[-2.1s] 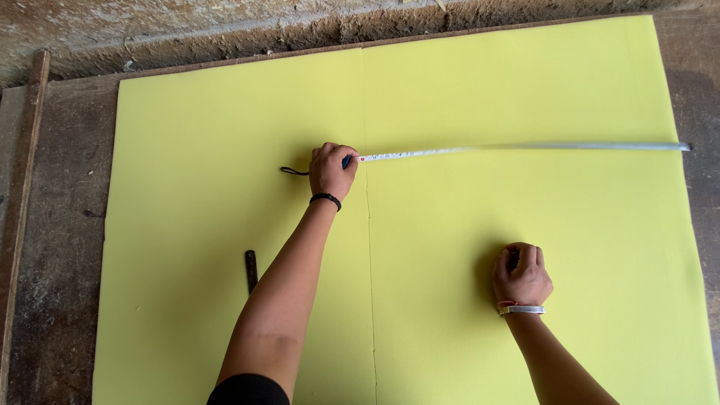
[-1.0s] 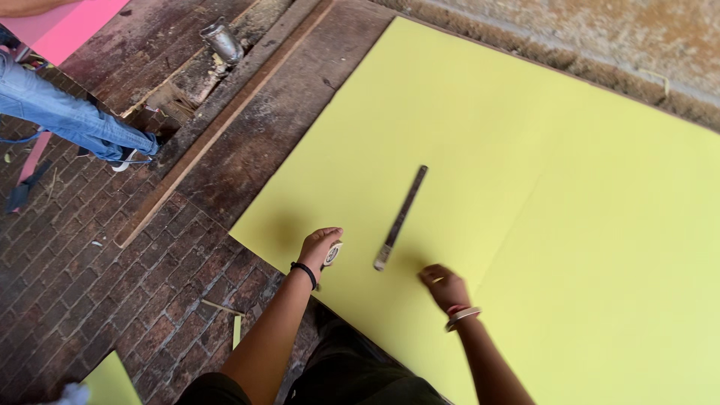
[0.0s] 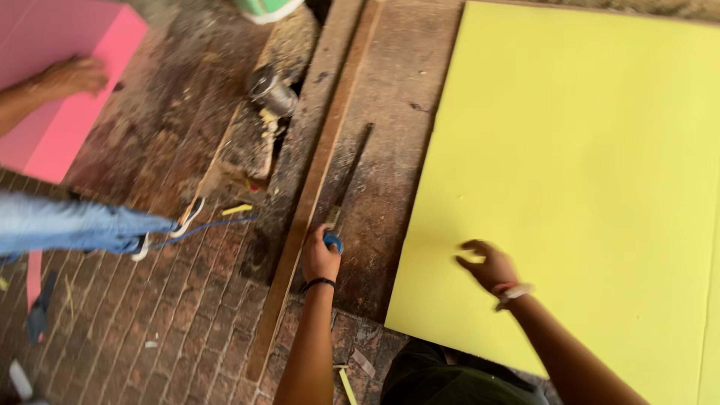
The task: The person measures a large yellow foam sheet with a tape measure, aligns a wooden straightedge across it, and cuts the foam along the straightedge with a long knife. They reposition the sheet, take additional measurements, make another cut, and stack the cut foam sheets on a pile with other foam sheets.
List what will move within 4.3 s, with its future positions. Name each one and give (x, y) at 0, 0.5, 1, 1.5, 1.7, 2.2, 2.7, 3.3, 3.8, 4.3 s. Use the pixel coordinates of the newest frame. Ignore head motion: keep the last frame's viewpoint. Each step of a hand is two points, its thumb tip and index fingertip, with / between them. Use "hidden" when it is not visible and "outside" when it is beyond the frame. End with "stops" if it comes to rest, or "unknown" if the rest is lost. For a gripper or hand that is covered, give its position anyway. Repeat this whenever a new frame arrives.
blue tape measure: (332, 241) (328, 261) (328, 261) hidden hidden hidden hidden hidden hidden hidden
yellow foam sheet: (568, 197) (544, 212) (549, 231) outside outside outside outside outside stops
yellow foam sheet: outside outside outside outside outside outside outside outside outside (693, 237)
left hand: (331, 241)/(319, 224) (423, 236)/(403, 210) (467, 235)/(465, 218) (696, 391)/outside outside outside outside outside outside/(661, 356) (677, 338)/(654, 329)
right hand: (457, 260)/(462, 248) (607, 319)/(692, 334) (656, 318)/(701, 311) outside outside outside outside outside outside outside

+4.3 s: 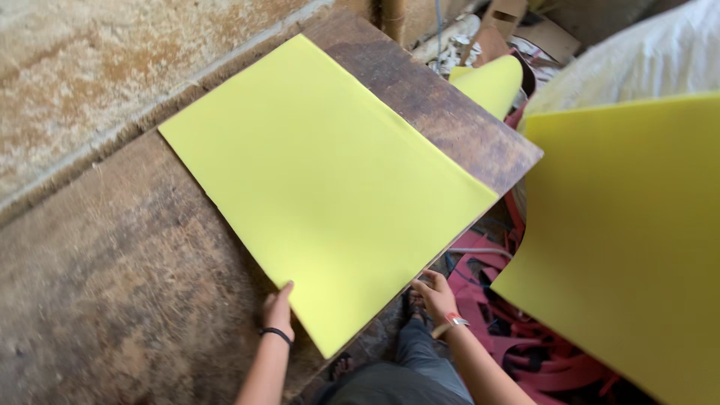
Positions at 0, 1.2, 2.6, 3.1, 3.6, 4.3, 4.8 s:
yellow foam sheet: (321, 186) outside outside outside outside outside hidden
left hand: (291, 278)/(291, 282) outside outside outside outside outside outside
right hand: (414, 279)/(422, 270) outside outside outside outside outside outside

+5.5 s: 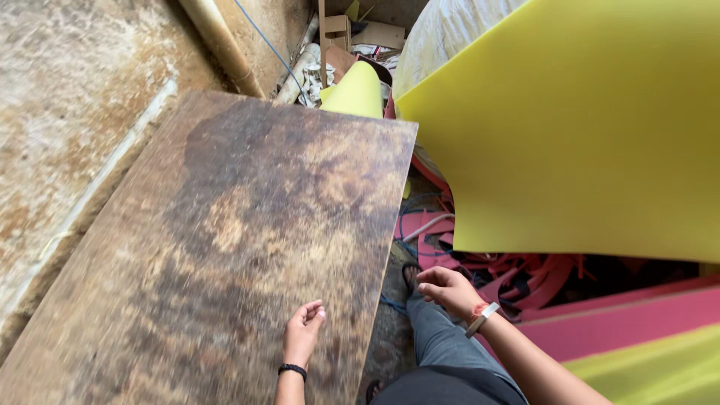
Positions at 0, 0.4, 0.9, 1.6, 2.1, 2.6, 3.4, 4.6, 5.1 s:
yellow foam sheet with notched edge: (356, 92) (356, 92) (341, 118) (334, 49) (212, 94) (231, 259) (233, 277) (209, 318) (209, 318)
left hand: (322, 310)/(321, 300) (331, 209)/(322, 201) (337, 191)/(295, 182) (339, 210)/(297, 200) (310, 139)/(284, 151) (307, 315)/(298, 316) outside outside unknown
right hand: (421, 287)/(417, 279) (418, 135)/(418, 135) (361, 150)/(369, 155) (315, 10)/(308, 8) (126, 140)/(88, 145) outside (300, 208)/(302, 190) (374, 344)/(368, 336) (392, 267)/(389, 262)

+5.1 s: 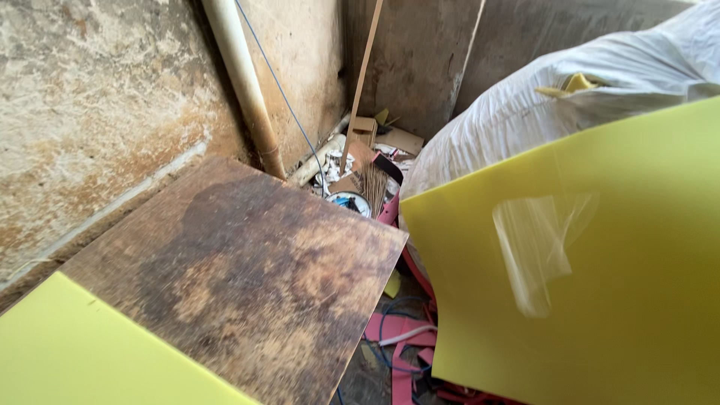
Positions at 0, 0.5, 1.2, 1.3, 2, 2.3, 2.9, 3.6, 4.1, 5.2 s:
right hand: (360, 398)/(357, 390) outside outside outside outside outside outside outside outside outside

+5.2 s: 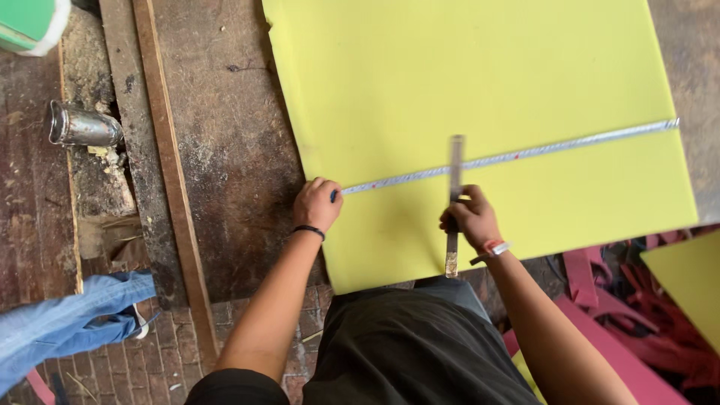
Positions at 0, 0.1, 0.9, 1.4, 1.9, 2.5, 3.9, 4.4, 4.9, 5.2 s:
blue tape measure: (332, 196) (336, 198) (336, 195) (338, 194) (302, 51) (288, 7) (288, 4) (263, 11) (154, 188) (154, 206)
long flat knife blade: (453, 206) (426, 233) (394, 250) (402, 270) (383, 197) (380, 131) (354, 64) (356, 117) (312, 147) (286, 185)
left hand: (339, 192)/(337, 191) (344, 191)/(342, 191) (356, 189)/(352, 191) (357, 187)/(355, 189) (320, 58)/(322, 60) (300, 20)/(297, 19) (312, 19)/(308, 19) (289, 22)/(286, 18) (180, 178)/(157, 176) (192, 192)/(161, 187)
right hand: (453, 206)/(454, 195) (424, 220)/(428, 209) (403, 242)/(404, 223) (407, 256)/(412, 236) (385, 204)/(389, 185) (379, 146)/(386, 128) (362, 65)/(361, 49) (363, 109)/(370, 94) (320, 138)/(319, 129) (297, 170)/(296, 160)

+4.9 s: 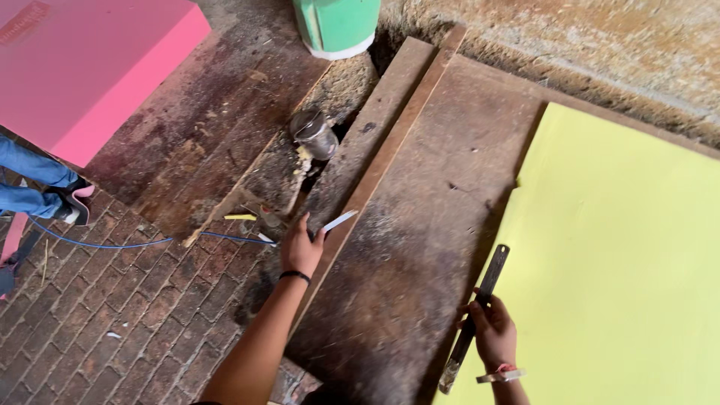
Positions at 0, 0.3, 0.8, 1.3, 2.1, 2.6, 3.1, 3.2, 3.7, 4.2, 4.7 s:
blue tape measure: (312, 233) (304, 252) (296, 267) stops
long flat knife blade: (475, 317) (439, 334) (444, 385) outside outside outside outside outside outside outside outside
long wooden straightedge: (371, 180) (371, 180) (367, 229) (458, 274) (516, 323) (513, 323) (517, 326) (512, 337) (505, 351) (515, 328) (517, 318)
left hand: (326, 229)/(310, 213) (328, 251)/(309, 228) (335, 313)/(325, 278) (405, 361)/(398, 324) (506, 353)/(506, 303) (500, 353)/(501, 305) stops
right hand: (473, 302)/(473, 290) (439, 317)/(439, 303) (434, 382)/(436, 376) outside outside outside outside outside outside outside outside

